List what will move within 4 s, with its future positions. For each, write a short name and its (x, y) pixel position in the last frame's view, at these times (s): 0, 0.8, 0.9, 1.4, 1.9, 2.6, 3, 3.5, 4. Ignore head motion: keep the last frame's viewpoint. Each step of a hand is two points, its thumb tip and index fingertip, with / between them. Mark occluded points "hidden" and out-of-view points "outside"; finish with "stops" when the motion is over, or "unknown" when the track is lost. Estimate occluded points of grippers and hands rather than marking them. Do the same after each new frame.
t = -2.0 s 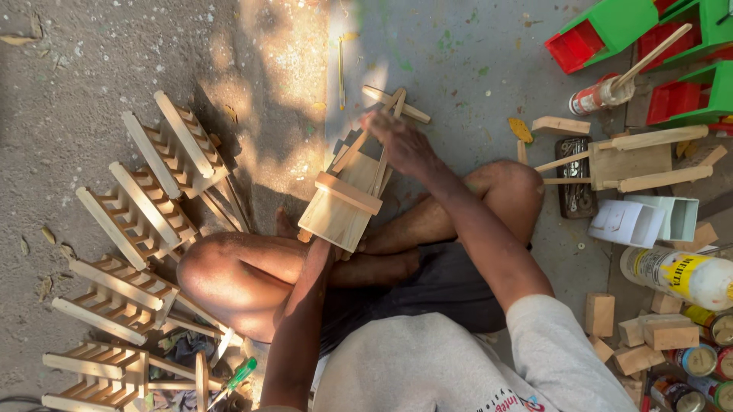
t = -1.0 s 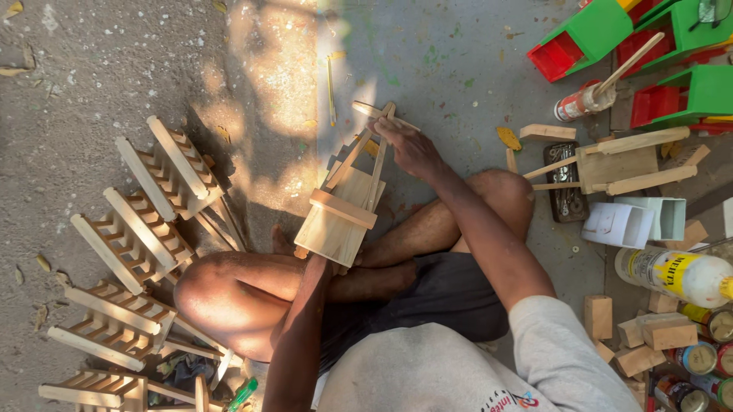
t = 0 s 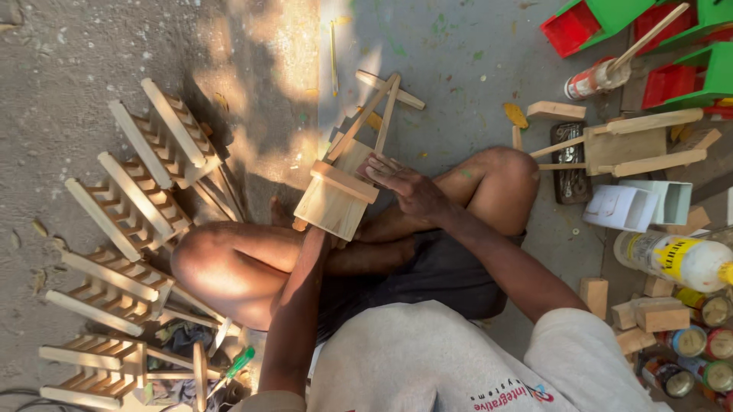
wooden toy cart with crossbar yoke: (341, 183) (341, 184) (340, 184) (340, 183) (340, 182) (337, 179) (288, 164) (317, 151) (322, 152)
reddish sandpaper piece: (370, 167) (338, 142) (339, 139) (356, 122) (392, 85) (371, 169) (403, 151) (408, 146) (408, 146)
left hand: (330, 177)/(342, 180) (331, 176)/(343, 180) (330, 177)/(342, 183) (330, 178)/(341, 185) (332, 178)/(342, 184) (327, 174)/(338, 181) (303, 165)/(311, 167) (296, 151)/(283, 163) (311, 154)/(290, 164)
right hand: (397, 179)/(368, 168) (364, 148)/(330, 146) (362, 146)/(334, 139) (383, 124)/(344, 115) (402, 95)/(375, 71) (386, 187)/(368, 171) (417, 155)/(407, 141) (423, 149)/(414, 134) (421, 150)/(413, 135)

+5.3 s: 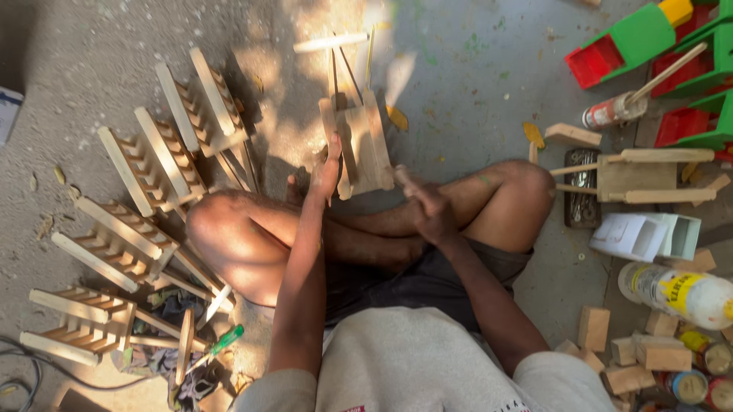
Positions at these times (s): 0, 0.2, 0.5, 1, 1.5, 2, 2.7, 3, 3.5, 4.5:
wooden toy cart with crossbar yoke: (355, 143) (363, 143) (369, 142) (368, 139) (369, 142) (369, 144) (373, 153) stops
reddish sandpaper piece: (404, 179) (371, 194) (381, 184) (371, 167) (365, 144) (367, 144) (374, 174) (377, 178) (380, 184) (379, 188)
left hand: (335, 131)/(327, 143) (341, 135)/(327, 147) (346, 141)/(340, 150) (354, 132)/(339, 124) (343, 124)/(341, 128) (343, 127)/(344, 133) (350, 133)/(343, 136) (350, 134)/(348, 138) stops
right hand: (411, 194)/(403, 177) (390, 213)/(375, 190) (386, 202)/(377, 179) (377, 193)/(366, 163) (369, 175)/(358, 144) (372, 181)/(359, 145) (379, 205)/(370, 173) (381, 207)/(373, 177) (378, 207)/(380, 181) (380, 213)/(373, 187)

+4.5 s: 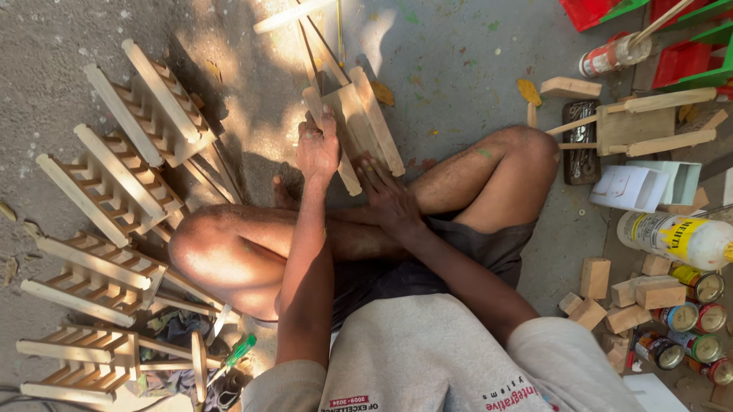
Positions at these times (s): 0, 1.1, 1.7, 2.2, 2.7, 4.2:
wooden toy cart with crossbar yoke: (354, 127) (353, 126) (353, 127) (351, 125) (350, 124) (350, 157)
reddish sandpaper piece: (366, 166) (366, 151) (355, 138) (356, 146) (360, 156) (468, 164)
left hand: (329, 111)/(327, 114) (326, 108)/(324, 112) (326, 110)/(322, 111) (323, 108)/(323, 111) (323, 108)/(325, 115) (338, 128)/(318, 104)
right hand: (371, 192)/(359, 166) (368, 174)/(361, 148) (363, 168)/(344, 135) (367, 172)/(346, 142) (372, 180)/(350, 152) (474, 178)/(463, 155)

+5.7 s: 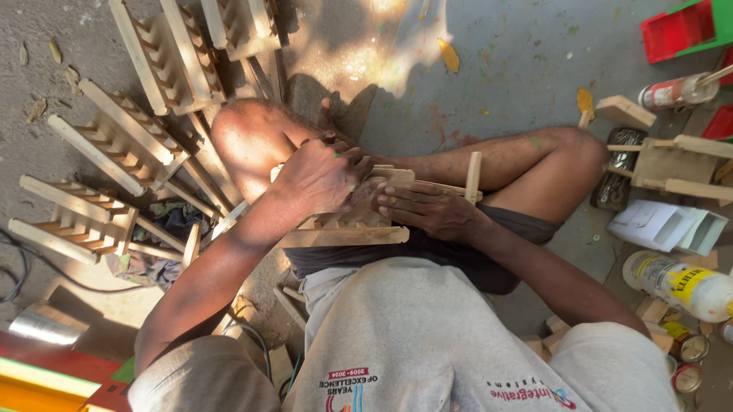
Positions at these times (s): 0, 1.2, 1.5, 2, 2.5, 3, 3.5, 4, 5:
reddish sandpaper piece: (376, 197) (373, 206) (372, 209) (372, 211) hidden hidden hidden hidden (446, 150)
left hand: (354, 194)/(355, 166) (357, 184)/(358, 165) (359, 186)/(359, 171) (351, 191)/(349, 182) (357, 193)/(347, 181) (353, 187)/(355, 175) (348, 193)/(344, 187) (363, 191)/(358, 170) (350, 190)/(351, 174)
right hand: (405, 218)/(381, 204) (372, 223)/(343, 218) (407, 222)/(375, 218) (402, 230)/(373, 223) (400, 222)/(377, 213) (375, 229)/(344, 221) (369, 228)/(337, 224) (385, 228)/(355, 220) (457, 158)/(452, 148)

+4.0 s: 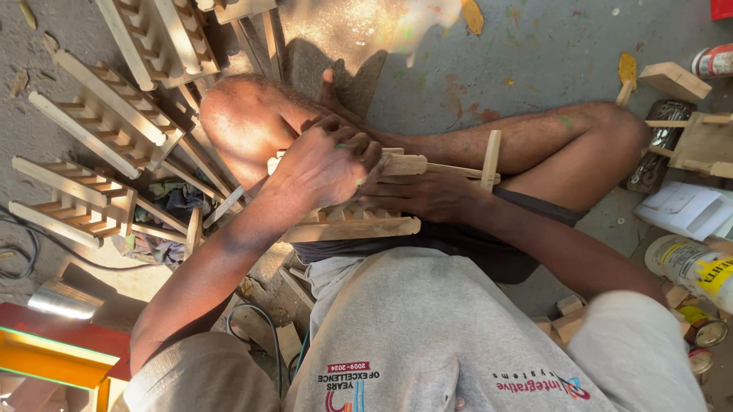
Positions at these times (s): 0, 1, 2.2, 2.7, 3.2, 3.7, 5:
wooden toy cart with crossbar yoke: (348, 198) (359, 183) outside outside outside (11, 58) (85, 79)
reddish sandpaper piece: hidden (462, 125) (441, 53) (491, 16) (507, 49) (485, 49) (497, 57)
left hand: (369, 172)/(364, 149) (355, 172)/(356, 154) (445, 144)/(433, 118) (418, 120)/(423, 99) (187, 92)/(187, 72) (184, 148)/(183, 136) (166, 106)/(162, 97)
right hand: (393, 210)/(361, 202) (475, 134)/(470, 121) (450, 60)/(446, 64) (514, 25)/(497, 36) (525, 49)/(507, 44) (502, 47)/(486, 46) (506, 68)/(508, 51)

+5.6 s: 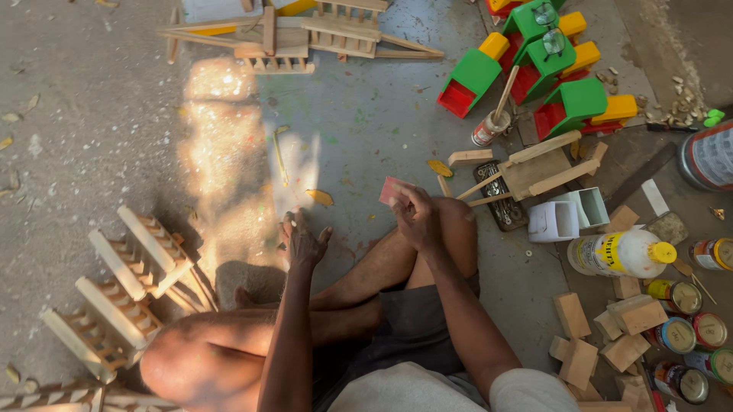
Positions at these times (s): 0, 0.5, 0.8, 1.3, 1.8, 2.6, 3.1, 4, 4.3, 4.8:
reddish sandpaper piece: (393, 191) (383, 143) (394, 55) (392, 28) (348, 95) (373, 175) (358, 171) (346, 186) (347, 187) (347, 195)
wooden toy cart without yoke: (346, 27) (346, 27) (346, 27) (357, 36) (367, 72) (331, 139) (325, 187) stops
left hand: (329, 229)/(296, 213) (317, 227)/(292, 214) (320, 233)/(294, 221) (322, 236)/(296, 226) (322, 235)/(298, 225) (357, 211)/(320, 198) (327, 259)/(298, 245) (337, 239)/(299, 228) stops
right hand: (392, 200)/(396, 185) (384, 148)/(384, 142) (386, 73)/(392, 47) (379, 60)/(388, 32) (351, 109)/(366, 108) (374, 181)/(382, 177) (368, 180)/(360, 165) (340, 188)/(338, 178) (341, 191)/(339, 182) (341, 195)/(341, 186)

